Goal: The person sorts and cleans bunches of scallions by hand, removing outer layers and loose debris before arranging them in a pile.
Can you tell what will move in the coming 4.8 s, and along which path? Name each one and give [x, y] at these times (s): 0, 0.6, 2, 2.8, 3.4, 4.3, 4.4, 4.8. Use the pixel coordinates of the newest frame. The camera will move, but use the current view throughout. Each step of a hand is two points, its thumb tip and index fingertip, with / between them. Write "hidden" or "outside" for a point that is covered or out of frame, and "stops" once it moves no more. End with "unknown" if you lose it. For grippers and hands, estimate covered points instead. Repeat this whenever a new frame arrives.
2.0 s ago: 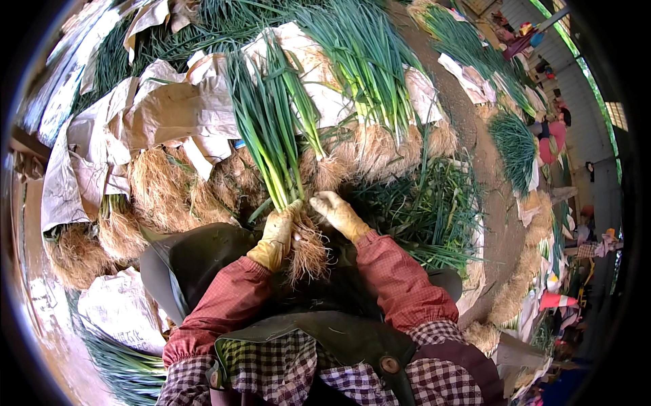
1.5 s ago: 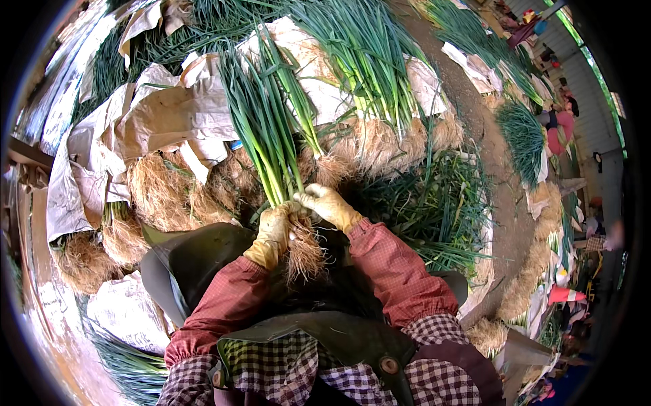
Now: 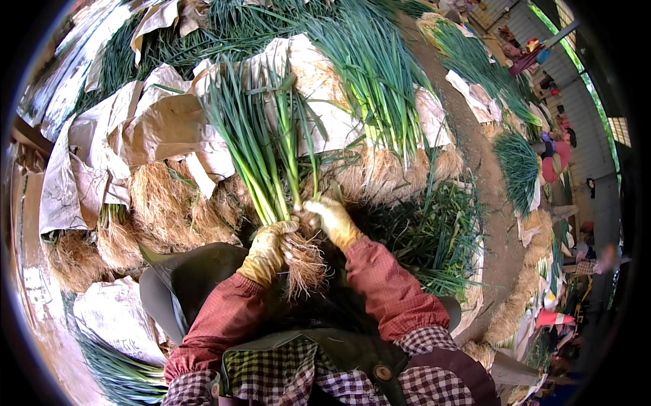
bunch of scallions: [270, 190] [285, 200] [291, 202] [300, 192] [285, 190] [281, 192] [281, 193] [286, 197]
left hand: [297, 223]/[299, 223] [293, 239]/[299, 232] [307, 241]/[309, 242] [314, 240]/[318, 233] [307, 224]/[309, 222] [304, 229]/[309, 224] [309, 229]/[314, 226] [305, 233]/[305, 235]
right hand: [313, 202]/[309, 203] [364, 225]/[358, 223] [366, 218]/[357, 218] [371, 161]/[375, 166] [321, 234]/[321, 227] [322, 208]/[317, 207] [343, 182]/[339, 181] [329, 197]/[323, 202]

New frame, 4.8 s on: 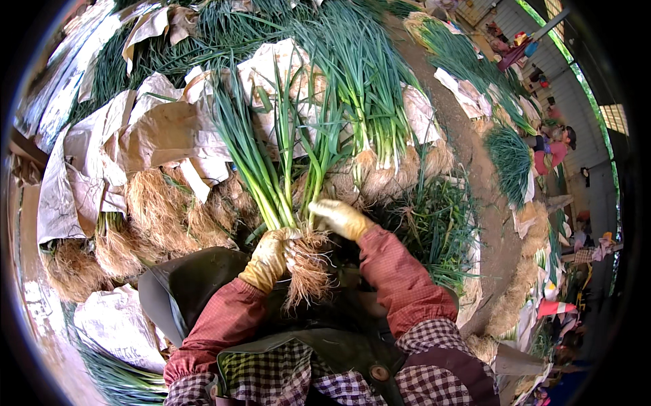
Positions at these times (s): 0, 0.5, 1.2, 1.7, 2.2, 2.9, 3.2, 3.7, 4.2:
bunch of scallions: [275, 198] [284, 200] [279, 198] [275, 197] [279, 204] [283, 207] [300, 213] [265, 194] [259, 200]
left hand: [296, 233]/[296, 234] [299, 236]/[298, 241] [293, 233]/[301, 227] [295, 234]/[299, 227] [301, 250]/[309, 241] [310, 258]/[309, 264] [314, 260]/[317, 259] [288, 238]/[294, 229] [291, 242]/[292, 232]
right hand: [317, 196]/[312, 202] [314, 230]/[314, 227] [332, 210]/[329, 212] [321, 206]/[321, 203] [311, 192]/[303, 194] [307, 146]/[294, 128] [380, 145]/[379, 150] [454, 187]/[452, 185] [415, 235]/[411, 238]

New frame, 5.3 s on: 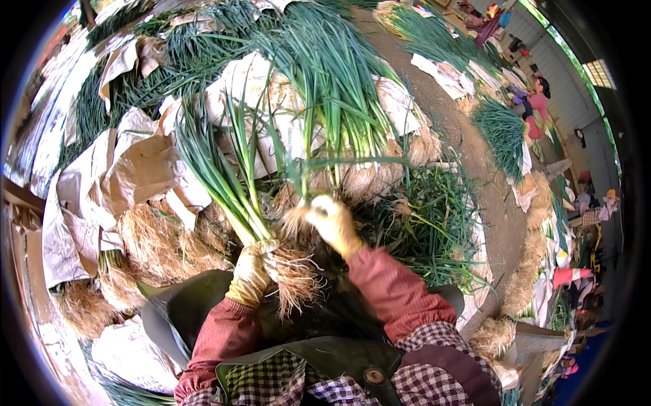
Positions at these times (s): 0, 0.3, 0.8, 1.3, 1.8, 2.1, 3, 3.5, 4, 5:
bunch of scallions: [243, 211] [263, 217] [266, 218] [268, 216] [275, 228] [262, 235] [199, 290] [220, 290] [210, 301] [205, 282]
thin scallion: hidden hidden [288, 211] [421, 243] hidden hidden hidden hidden hidden hidden
left hand: [278, 245]/[281, 238] [288, 250]/[293, 248] [294, 254]/[294, 258] [295, 245]/[299, 248] [305, 269]/[309, 267] [291, 281]/[298, 270] [226, 335]/[231, 323] [248, 335]/[250, 322] [246, 339]/[246, 326] [222, 334]/[228, 312]
right hand: [313, 211]/[317, 210] [306, 247]/[309, 244] [293, 231]/[301, 225] [417, 214]/[420, 213] [316, 183]/[311, 175] [358, 87]/[374, 75] [388, 78]/[397, 83] [256, 208]/[268, 205] [259, 212]/[263, 211] [244, 235]/[234, 241]

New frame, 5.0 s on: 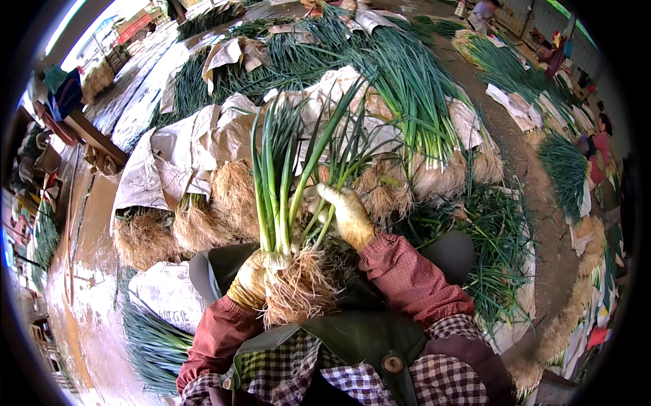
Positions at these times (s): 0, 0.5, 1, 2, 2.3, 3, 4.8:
bunch of scallions: [281, 215] [310, 207] [360, 167] [363, 145] [341, 155] [338, 161] [334, 163]
left hand: [279, 261]/[291, 248] [314, 250]/[324, 241] [325, 208]/[339, 205] [284, 280]/[286, 295] [313, 242]/[317, 244] [298, 252]/[302, 254] [246, 199]/[249, 200]
right hand: [322, 188]/[312, 193] [318, 182]/[287, 192] [361, 138]/[348, 137] [365, 127]/[358, 129] [343, 134]/[337, 137] [338, 140]/[336, 143] [335, 141]/[332, 144]

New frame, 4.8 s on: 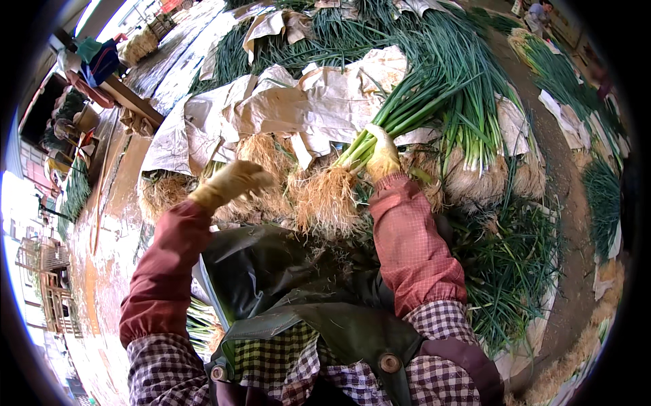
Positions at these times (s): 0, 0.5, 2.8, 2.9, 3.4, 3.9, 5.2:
bunch of scallions: [363, 148] [370, 148] [189, 343] [184, 335] hidden hidden hidden
left hand: [261, 174]/[266, 176] [300, 167]/[300, 161] [214, 332]/[192, 341] [195, 307]/[175, 314] [285, 157]/[283, 137] [417, 182]/[419, 179] [388, 219]/[397, 218]
right hand: [368, 124]/[366, 127] [373, 124]/[370, 126] [245, 229]/[244, 229] [240, 213]/[239, 213] [411, 219]/[412, 208] [460, 254]/[455, 259] [390, 200]/[397, 199]

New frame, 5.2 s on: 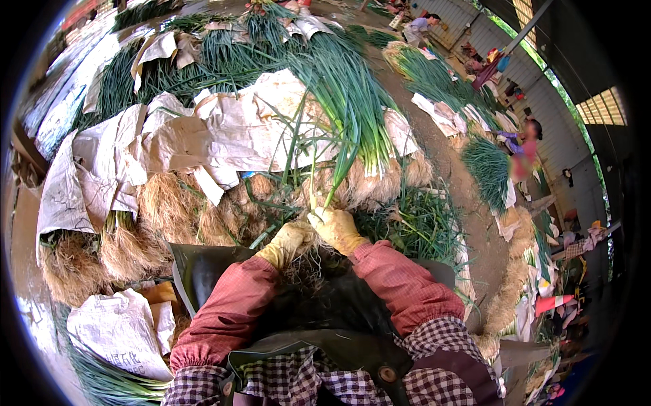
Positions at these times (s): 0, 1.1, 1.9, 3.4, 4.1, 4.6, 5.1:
small bunch of scallions: [339, 178] [309, 182] [308, 190] [275, 171] [295, 182] [283, 180] [288, 181]
left hand: [311, 235]/[318, 231] [290, 209]/[292, 218] [307, 235]/[301, 228] [291, 205]/[292, 214] [311, 225]/[302, 221] [302, 214]/[298, 207] [307, 219]/[303, 209]
right hand: [311, 217]/[315, 214] [286, 233]/[291, 225] [322, 168]/[327, 171] [332, 171]/[344, 160] [308, 204]/[312, 208] [302, 194]/[306, 201] [319, 164]/[338, 153]

